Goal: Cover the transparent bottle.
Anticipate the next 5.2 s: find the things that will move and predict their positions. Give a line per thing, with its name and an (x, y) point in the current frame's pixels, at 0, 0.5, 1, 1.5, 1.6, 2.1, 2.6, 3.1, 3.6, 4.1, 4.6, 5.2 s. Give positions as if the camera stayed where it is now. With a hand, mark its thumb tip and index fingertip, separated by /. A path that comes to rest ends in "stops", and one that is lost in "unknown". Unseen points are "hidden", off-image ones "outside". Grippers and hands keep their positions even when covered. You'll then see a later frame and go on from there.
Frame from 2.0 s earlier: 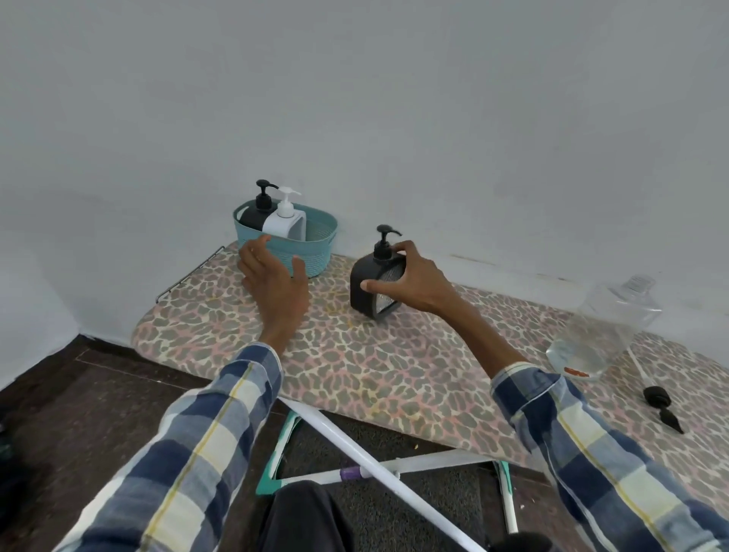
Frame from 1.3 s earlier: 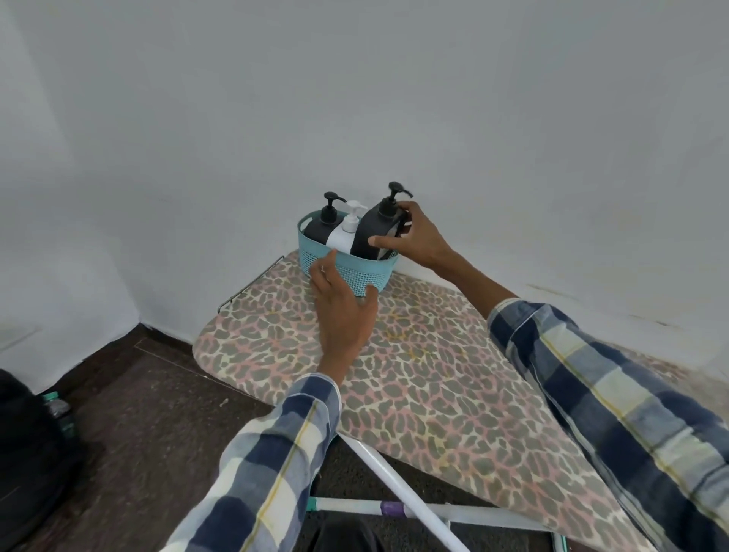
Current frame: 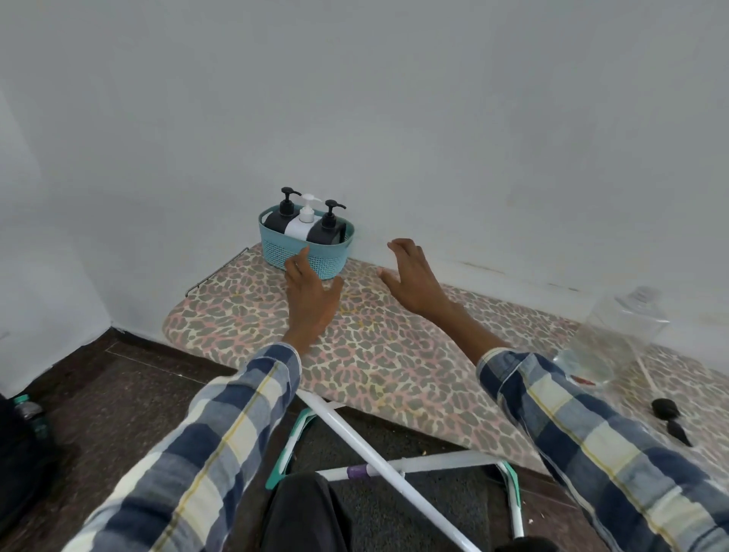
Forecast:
transparent bottle: (609, 339) (609, 339) (609, 339) (605, 338) (603, 336) (490, 289) (450, 287) (444, 286) (430, 286) (425, 286) (420, 286) (418, 289)
black pump cap with tube: (665, 410) (665, 410) (663, 406) (661, 402) (669, 394) (651, 293) (640, 250) (621, 231) (530, 168) (446, 231) (442, 224) (443, 232)
left hand: (339, 282)/(309, 256) (464, 309)/(455, 293) (625, 326)/(591, 295) (652, 331)/(626, 290) (647, 328)/(624, 290) (522, 277)/(510, 242) (469, 286)/(464, 248) (463, 282)/(454, 245) (449, 279)/(439, 243) (449, 278)/(431, 243) (456, 264)/(431, 238) (457, 263)/(435, 253)
right hand: (382, 271)/(393, 246) (489, 321)/(493, 293) (691, 364)/(706, 350) (655, 403)/(688, 394) (663, 394)/(692, 388) (669, 276)/(644, 290) (661, 235)/(623, 249) (642, 217)/(601, 232) (533, 157)/(515, 177) (436, 232)/(435, 238) (435, 226)/(433, 236) (448, 233)/(436, 229)

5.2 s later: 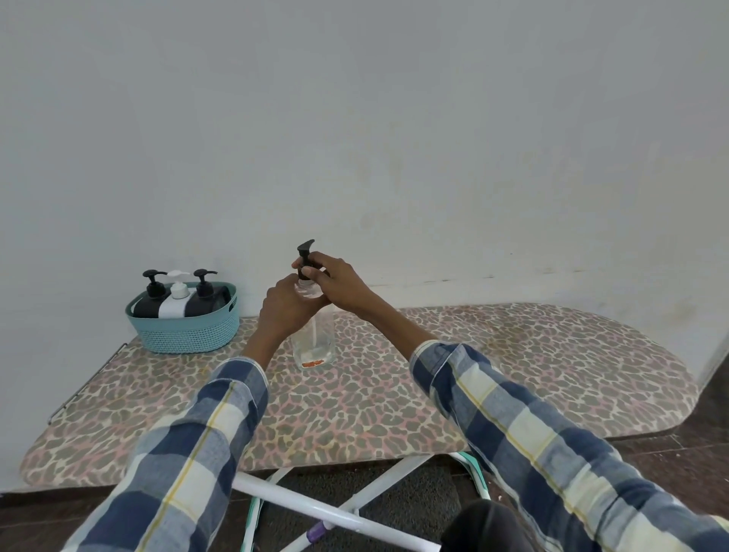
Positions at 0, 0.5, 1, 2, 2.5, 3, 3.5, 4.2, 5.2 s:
right hand: (311, 269)/(301, 269) (297, 270)/(308, 268) (301, 273)/(306, 267) (302, 275)/(301, 263) (307, 276)/(303, 269) (300, 279)/(310, 273) (297, 279)/(313, 271) (296, 276)/(298, 272) (303, 277)/(298, 269)

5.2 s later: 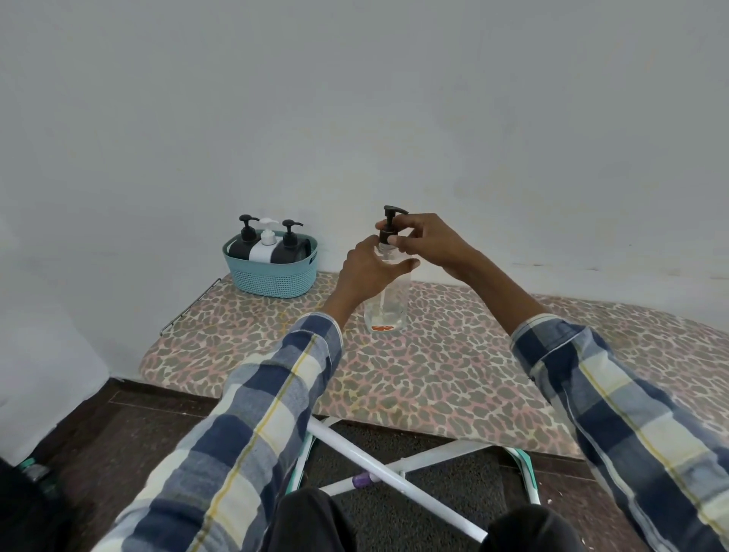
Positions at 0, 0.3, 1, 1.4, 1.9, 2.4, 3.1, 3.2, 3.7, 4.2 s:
transparent bottle: (387, 290) (387, 291) (388, 291) (387, 290) (386, 290) (389, 289) (387, 292) (388, 293) (427, 290) (567, 284)
black pump cap with tube: (387, 236) (386, 235) (391, 234) (389, 236) (386, 234) (391, 235) (393, 243) (395, 243) (432, 235) (588, 229)
left hand: (418, 259)/(392, 245) (419, 259)/(394, 244) (419, 262)/(398, 244) (418, 262)/(400, 240) (416, 259)/(396, 238) (418, 261)/(394, 236) (417, 269)/(389, 247) (416, 275)/(388, 247) (451, 284)/(411, 247) (582, 272)/(549, 250)
right hand: (388, 240)/(383, 231) (384, 236)/(387, 230) (374, 238)/(389, 225) (375, 241)/(391, 233) (380, 238)/(376, 232) (381, 244)/(389, 230) (393, 228)/(394, 233) (391, 233)/(395, 230) (453, 256)/(449, 269) (611, 248)/(590, 275)

